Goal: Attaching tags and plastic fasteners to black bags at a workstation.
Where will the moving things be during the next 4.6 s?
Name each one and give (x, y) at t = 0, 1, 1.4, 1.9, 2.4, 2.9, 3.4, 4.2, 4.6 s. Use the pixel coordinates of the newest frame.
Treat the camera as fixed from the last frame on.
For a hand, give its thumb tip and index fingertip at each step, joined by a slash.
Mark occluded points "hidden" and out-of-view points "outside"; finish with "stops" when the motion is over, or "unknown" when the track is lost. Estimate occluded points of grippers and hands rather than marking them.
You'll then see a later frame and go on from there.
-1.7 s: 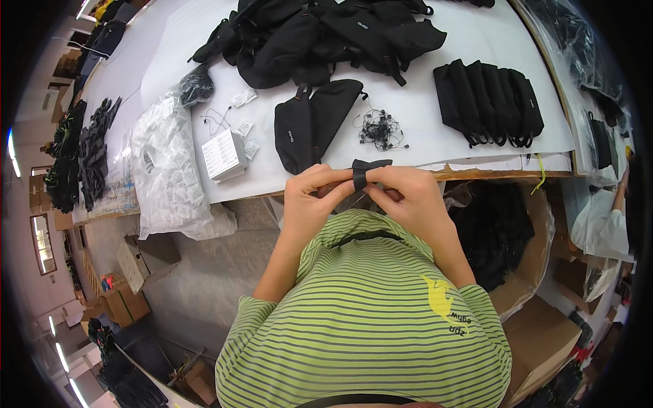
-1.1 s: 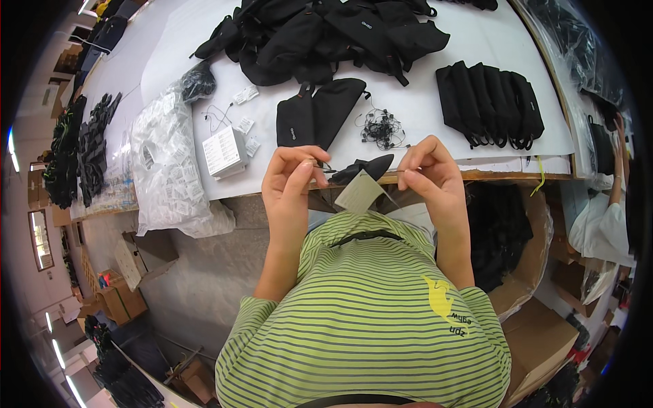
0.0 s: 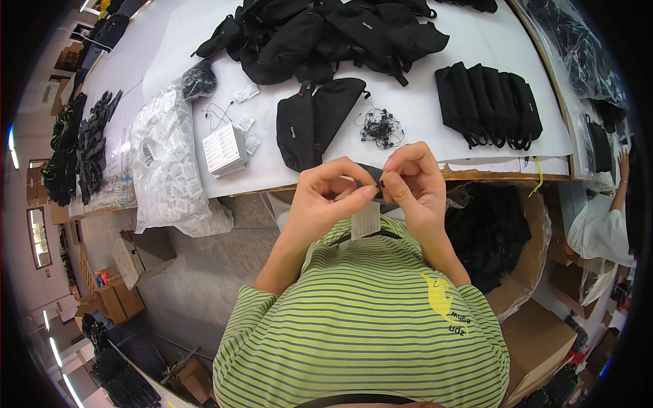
black zip pouch: (370, 175) (371, 181) (372, 186) (365, 182) (348, 191) (355, 169) (401, 141) (376, 218) (332, 204)
folded black hang tag: (365, 219) (361, 217) (364, 219) (369, 214) (378, 200) (390, 153) (429, 159) (415, 178) (444, 204)
black string fastener: (380, 185) (380, 181) (383, 180) (381, 171) (375, 156) (410, 122) (441, 140) hidden hidden
left hand: (371, 190)/(367, 188) (371, 184)/(368, 182) (374, 185)/(370, 183) (372, 180)/(371, 175) (346, 172)/(340, 163) (357, 180)/(347, 168) (393, 157)/(387, 145) (354, 223)/(355, 210) (313, 209)/(311, 200)
right hand: (384, 177)/(388, 166) (388, 174)/(394, 164) (385, 174)/(395, 164) (383, 162)/(389, 156) (391, 135)/(394, 130) (426, 113)/(427, 109) (441, 147)/(444, 143) (411, 201)/(404, 171) (437, 193)/(427, 168)

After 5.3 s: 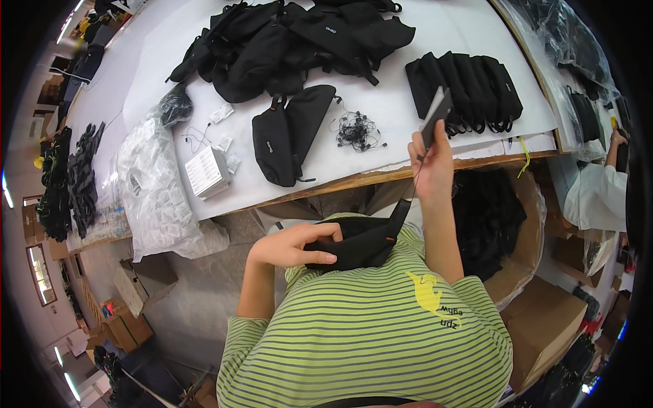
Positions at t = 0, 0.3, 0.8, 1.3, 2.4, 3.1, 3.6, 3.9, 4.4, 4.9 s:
black zip pouch: (352, 245) (351, 245) (352, 227) (334, 210) (288, 144) (326, 186) (282, 155) (321, 173) (344, 192) (537, 80)
folded black hang tag: (436, 116) (404, 113) hidden hidden hidden hidden hidden hidden hidden hidden
black string fastener: (417, 176) (403, 179) hidden hidden hidden hidden hidden hidden hidden hidden
left hand: (337, 260)/(333, 248) (338, 257)/(335, 245) (341, 235)/(340, 223) (237, 160)/(230, 157) (288, 133)/(286, 118) (333, 165)/(330, 152) (274, 140)/(278, 134) (299, 162)/(306, 156) (309, 197)/(309, 181) (226, 183)/(205, 181)
right hand: (441, 125)/(423, 126) (407, 115)/(400, 133) (360, 223)/(366, 213) (374, 226)/(379, 213) (377, 147)/(375, 146) (357, 141)/(358, 133) (345, 188)/(335, 166) (359, 182)/(327, 165) (382, 180)/(375, 165) (534, 100)/(540, 96)

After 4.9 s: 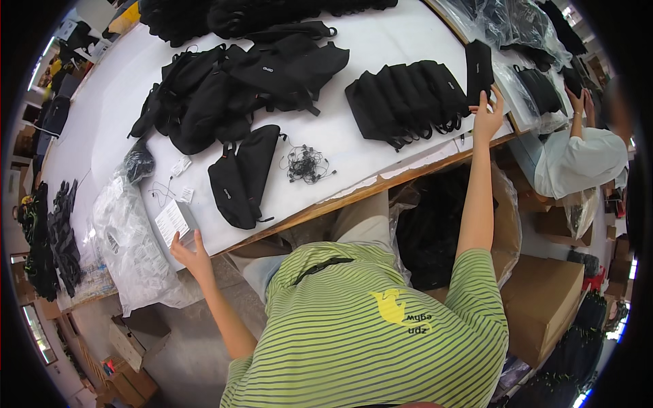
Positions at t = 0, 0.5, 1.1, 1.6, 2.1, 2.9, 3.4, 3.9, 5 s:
black zip pouch: (480, 71) (449, 88) stops
black zip pouch: (230, 191) (230, 191) (230, 191) (230, 191) (230, 191) (230, 191) (230, 191) (241, 196) (250, 224)
folded black hang tag: (171, 220) (171, 220) (170, 222) (191, 230) (241, 232) (263, 246) (277, 269) (291, 234) (275, 227)
black string fastener: hidden hidden (361, 155) (336, 164) (346, 143) (280, 227) (285, 245) (300, 212) hidden
left hand: (195, 231)/(176, 231) (180, 231)/(168, 231) (165, 231)/(152, 235) (183, 230)/(174, 227) (259, 224)/(244, 218) (276, 239)/(268, 231) (280, 247)/(281, 245) (230, 148)/(220, 145) (273, 244)/(267, 242)
right hand: (480, 92)/(486, 86) (382, 133)/(384, 124) (382, 148)/(385, 141) (344, 167)/(346, 161) (345, 154)/(348, 151) (285, 232)/(286, 225) (290, 246)/(292, 238) (302, 228)/(306, 228) (284, 236)/(284, 231)

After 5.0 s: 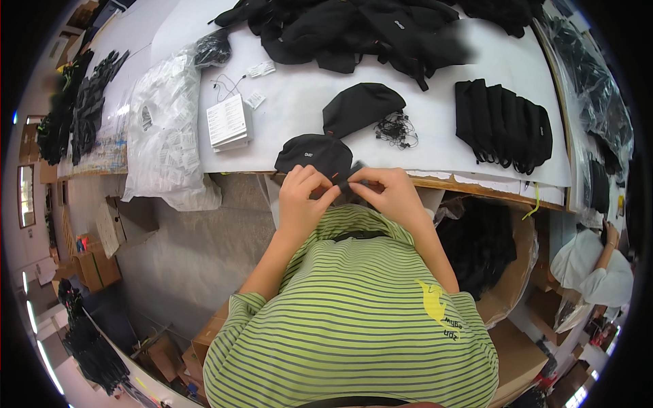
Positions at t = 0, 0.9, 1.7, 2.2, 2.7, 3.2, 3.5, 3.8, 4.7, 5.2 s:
black zip pouch: (316, 158) (316, 162) (322, 162) (319, 164) (316, 178) (336, 159) (342, 167) (342, 170) (344, 177) (373, 208)
folded black hang tag: (356, 173) (364, 193) (378, 173) (375, 179) (378, 195) (380, 210) (388, 219) (387, 211) (430, 197) (490, 146)
black string fastener: hidden (379, 176) (377, 187) (381, 196) hidden hidden hidden hidden (404, 162) (441, 166)
left hand: (335, 190)/(331, 184) (347, 190)/(352, 189) (369, 194)/(366, 188) (380, 202)/(373, 198) (398, 260)/(388, 250) (344, 181)/(342, 161) (342, 181)/(343, 172) (343, 190)/(340, 181) (329, 184)/(322, 182) (362, 221)/(351, 206)
right hand: (354, 187)/(354, 181) (390, 171)/(388, 168) (379, 187)/(388, 193) (384, 187)/(389, 194) (338, 205)/(330, 181) (370, 159)/(364, 151) (374, 164)/(370, 156) (371, 165)/(364, 158) (431, 191)/(431, 154) (492, 152)/(478, 157)

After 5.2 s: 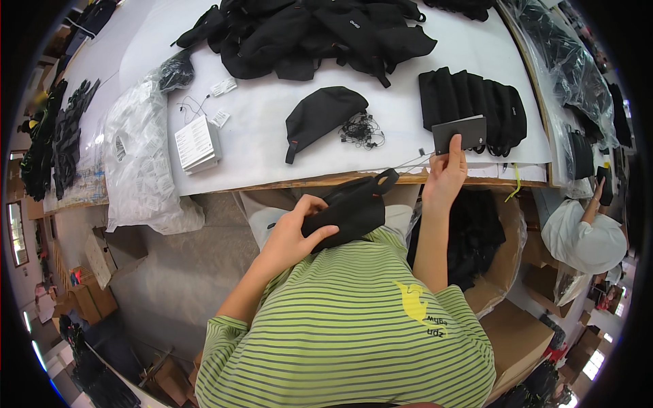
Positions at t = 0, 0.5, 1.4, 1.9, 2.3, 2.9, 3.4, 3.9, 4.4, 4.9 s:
black zip pouch: (345, 212) (346, 212) (356, 225) (359, 223) (354, 218) (355, 228) (340, 244) (344, 236) (350, 233) (344, 214)
folded black hang tag: (459, 135) (452, 118) (476, 159) (477, 160) (473, 163) (481, 201) (498, 285) (465, 216) hidden hidden
black string fastener: (410, 161) (412, 160) (432, 196) (432, 198) (431, 195) (425, 213) (449, 272) hidden hidden hidden
left hand: (335, 227)/(323, 213) (333, 221)/(322, 215) (340, 233)/(335, 221) (342, 234)/(338, 221) (338, 227)/(329, 216) (337, 241)/(332, 224) (317, 254)/(322, 242) (328, 253)/(323, 238) (336, 240)/(332, 226) (229, 118)/(222, 108)
right hand: (461, 140)/(447, 147) (447, 121)/(436, 124) (468, 161)/(459, 165) (467, 162)/(464, 159) (465, 166)/(458, 170) (468, 210)/(460, 201) (468, 280)/(470, 291) (427, 230)/(431, 229) (355, 242)/(361, 226) (372, 229)/(377, 217)

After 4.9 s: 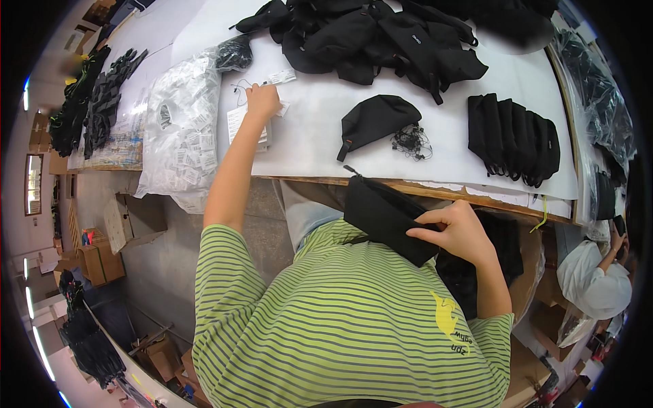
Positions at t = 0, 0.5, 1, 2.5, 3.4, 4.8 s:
black zip pouch: (390, 217) (392, 179) (361, 156) (393, 182) (360, 137) (560, 133)
small white sachet: (282, 107) (327, 82) hidden hidden hidden hidden
left hand: (280, 109)/(273, 98) (328, 92)/(320, 84) (353, 161)/(344, 135) (395, 166)/(395, 152) (341, 118)/(359, 118) (296, 147)/(297, 139)
right hand: (414, 235)/(419, 224) (413, 202)/(418, 192) (394, 187)/(397, 173) (428, 147)/(434, 138) (407, 194)/(409, 172) (564, 166)/(572, 158)

